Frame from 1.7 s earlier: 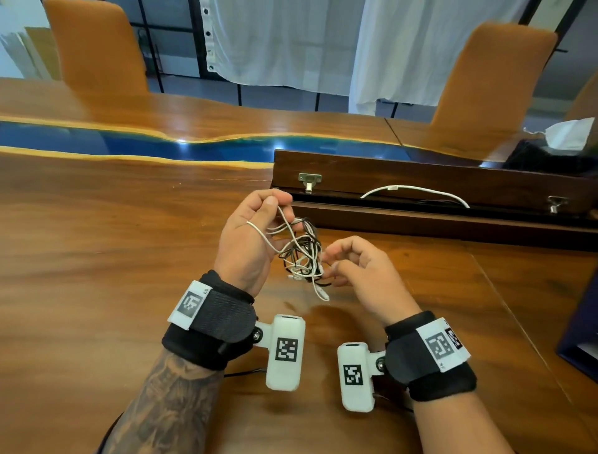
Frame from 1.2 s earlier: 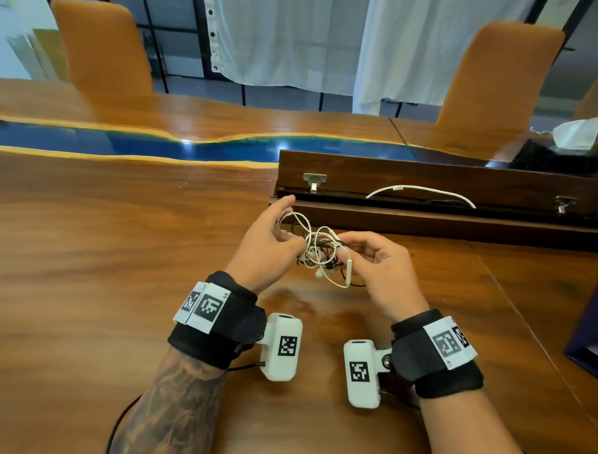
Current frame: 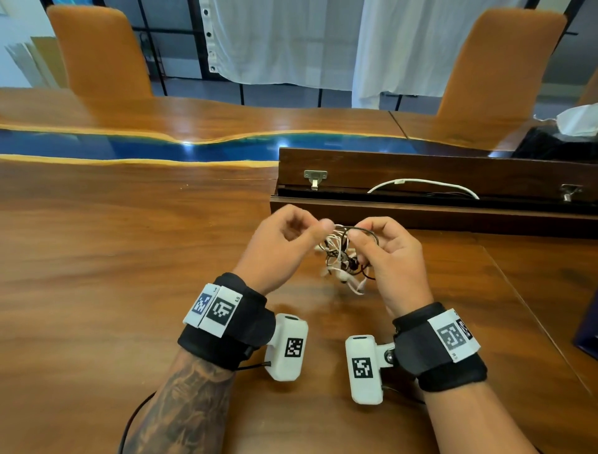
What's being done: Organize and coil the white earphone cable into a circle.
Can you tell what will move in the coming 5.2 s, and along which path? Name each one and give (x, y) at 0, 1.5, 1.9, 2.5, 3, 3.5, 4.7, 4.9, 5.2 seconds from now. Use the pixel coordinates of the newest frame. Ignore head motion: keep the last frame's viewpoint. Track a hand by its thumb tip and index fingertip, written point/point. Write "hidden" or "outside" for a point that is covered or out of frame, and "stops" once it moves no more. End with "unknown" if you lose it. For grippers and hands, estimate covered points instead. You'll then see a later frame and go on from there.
tangled white and black earphones: (342, 255) (311, 237) (318, 247) (328, 256) (333, 259) (319, 236) (324, 251) (318, 250) (310, 244)
left hand: (327, 223)/(317, 222) (298, 214)/(306, 230) (300, 212)/(305, 229) (314, 218)/(319, 235) (345, 238)/(336, 243) (315, 228)/(315, 223) (320, 241)/(318, 238) (308, 240)/(308, 237) (293, 227)/(300, 224)
right hand: (353, 233)/(356, 229) (359, 239)/(356, 234) (357, 227)/(352, 230) (328, 249)/(334, 233) (327, 256)/(344, 247) (338, 245)/(340, 239) (338, 240)/(348, 245) (333, 246)/(355, 259) (359, 228)/(369, 234)

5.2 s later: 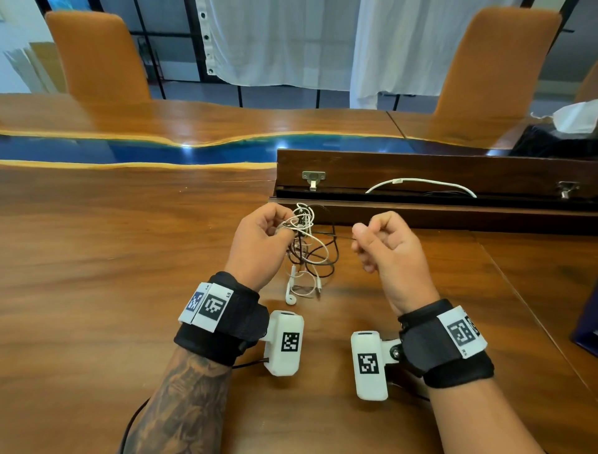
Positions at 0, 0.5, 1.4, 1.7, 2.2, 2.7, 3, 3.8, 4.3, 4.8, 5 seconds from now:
tangled white and black earphones: (308, 245) (306, 256) (323, 255) (328, 249) (336, 252) (325, 248) (333, 257) (315, 258) (318, 247) (318, 228) (310, 237)
left hand: (292, 228)/(298, 225) (292, 227)/(302, 222) (305, 238)/(311, 235) (293, 227)/(302, 220) (308, 207)/(321, 199) (316, 236)/(320, 240) (313, 230)/(325, 229) (299, 218)/(317, 215) (299, 234)/(309, 206) (288, 208)/(298, 207) (291, 206)/(305, 213)
right hand: (356, 229)/(366, 234) (378, 220)/(375, 213) (337, 244)/(332, 241) (350, 237)/(347, 240) (357, 234)/(354, 240) (347, 237)/(344, 239) (348, 235)/(348, 239) (356, 226)/(358, 223) (367, 237)/(367, 217) (377, 217)/(364, 219) (366, 226)/(362, 223)

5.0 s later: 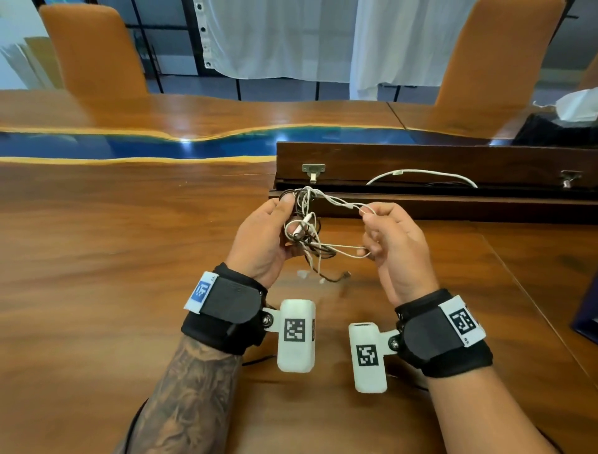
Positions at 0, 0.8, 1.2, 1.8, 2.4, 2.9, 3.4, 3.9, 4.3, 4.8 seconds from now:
tangled white and black earphones: (310, 228) (328, 230) (329, 244) (319, 251) (283, 226) (320, 236) (324, 233) (333, 242) (337, 247) (339, 260)
left hand: (290, 198)/(305, 205) (320, 214)/(318, 196) (325, 218)/(319, 202) (308, 225)/(308, 207) (250, 202)/(256, 187) (298, 204)/(305, 184) (307, 198)/(312, 179) (333, 236)/(334, 220) (323, 225)/(322, 230) (328, 227)/(327, 232)
right hand: (366, 217)/(362, 214) (339, 231)/(346, 216) (343, 228)/(340, 226) (359, 216)/(353, 220) (405, 201)/(397, 209) (341, 236)/(329, 229) (337, 228)/(318, 226) (349, 222)/(336, 222) (362, 220)/(355, 224) (360, 220)/(355, 224)

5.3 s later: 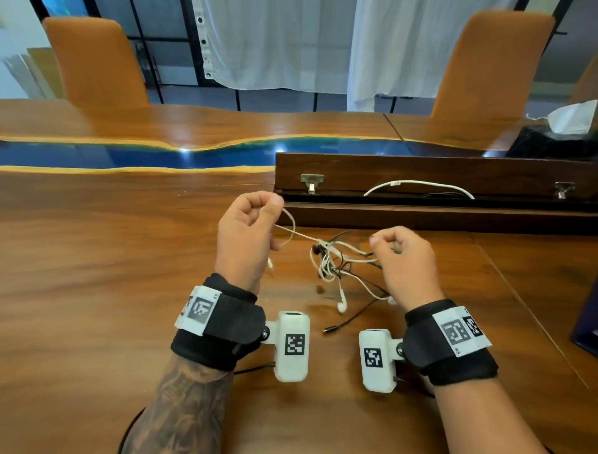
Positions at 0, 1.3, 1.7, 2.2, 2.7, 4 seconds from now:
tangled white and black earphones: (333, 260) (335, 252) (328, 267) (317, 242) (318, 252) (330, 248)
left hand: (274, 199)/(276, 201) (326, 245)/(331, 250) (327, 235)/(325, 234) (273, 215)/(278, 226) (287, 212)/(295, 218) (305, 215)/(309, 220)
right hand: (377, 235)/(371, 240) (344, 241)/(336, 236) (332, 248)/(329, 245) (383, 216)/(381, 215) (366, 225)/(365, 222) (350, 234)/(340, 217)

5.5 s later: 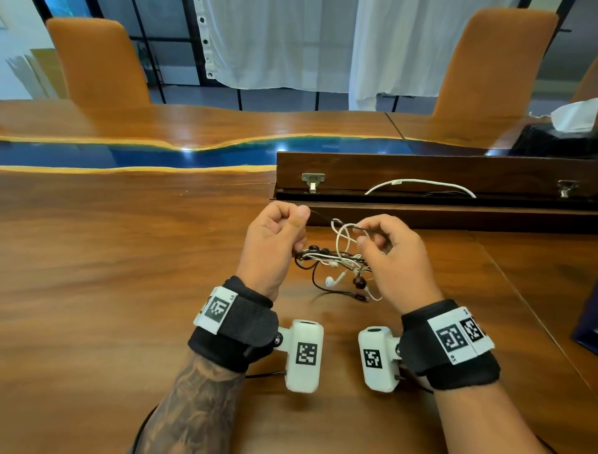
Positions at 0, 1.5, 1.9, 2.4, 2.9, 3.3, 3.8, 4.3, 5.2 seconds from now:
tangled white and black earphones: (340, 259) (338, 248) (334, 247) (337, 246) (318, 231) (325, 249) (343, 252) (339, 250) (336, 259)
left hand: (302, 210)/(300, 221) (333, 239)/(331, 233) (321, 224)/(326, 229) (318, 222)/(323, 229) (287, 206)/(294, 212) (304, 214)/(309, 219) (341, 231)/(334, 220) (325, 233)/(332, 235) (323, 231)/(333, 231)
right hand: (360, 237)/(354, 230) (358, 239)/(335, 210) (369, 229)/(350, 220) (380, 240)/(377, 204) (398, 235)/(404, 195) (345, 242)/(332, 226) (345, 236)/(351, 229) (362, 220)/(356, 234) (357, 231)/(356, 227)

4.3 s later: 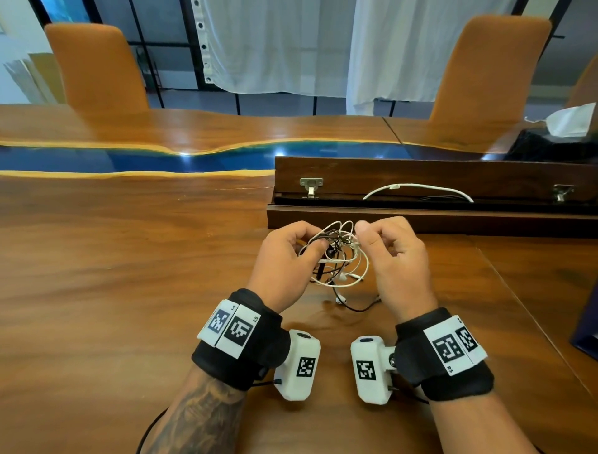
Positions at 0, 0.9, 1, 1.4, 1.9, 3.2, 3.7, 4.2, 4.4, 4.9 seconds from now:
tangled white and black earphones: (338, 256) (335, 265) (334, 266) (328, 266) (327, 263) (330, 249) (332, 258) (329, 253) (327, 252) (329, 263)
left hand: (324, 239)/(331, 241) (322, 237)/(332, 237) (322, 238)/(331, 235) (325, 244)/(331, 232) (315, 245)/(324, 233) (310, 222)/(320, 226) (315, 225)/(327, 224) (308, 220)/(319, 218) (308, 219)/(319, 217) (312, 230)/(325, 230)
right hand: (361, 226)/(355, 240) (356, 237)/(355, 232) (354, 246)/(347, 237) (342, 249)/(330, 234) (343, 244)/(344, 242) (365, 223)/(371, 221) (352, 235)/(344, 228) (362, 239)/(346, 233) (350, 240)/(337, 231) (363, 242)/(357, 242)

